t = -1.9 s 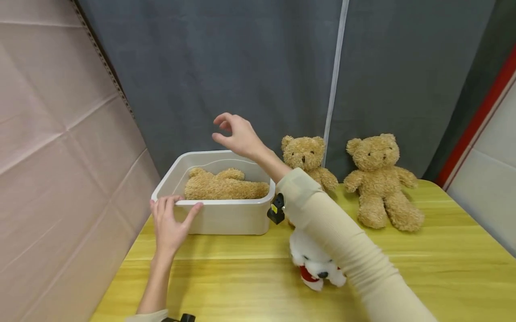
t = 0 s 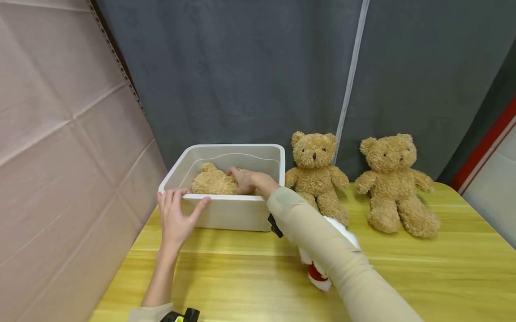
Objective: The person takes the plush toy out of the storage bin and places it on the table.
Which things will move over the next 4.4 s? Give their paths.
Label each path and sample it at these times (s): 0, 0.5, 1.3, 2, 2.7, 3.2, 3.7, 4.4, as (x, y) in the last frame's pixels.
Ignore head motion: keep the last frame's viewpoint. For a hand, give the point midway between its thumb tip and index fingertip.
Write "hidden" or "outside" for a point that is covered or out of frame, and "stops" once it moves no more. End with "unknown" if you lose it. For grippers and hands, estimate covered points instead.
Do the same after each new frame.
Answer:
tan teddy bear: (226, 184) (225, 185) (218, 173) (210, 189) (211, 189) (218, 179) (226, 168) hidden
right hand: (230, 184) (225, 184) (219, 171) (195, 178) (199, 183) (205, 168) (212, 139) unknown

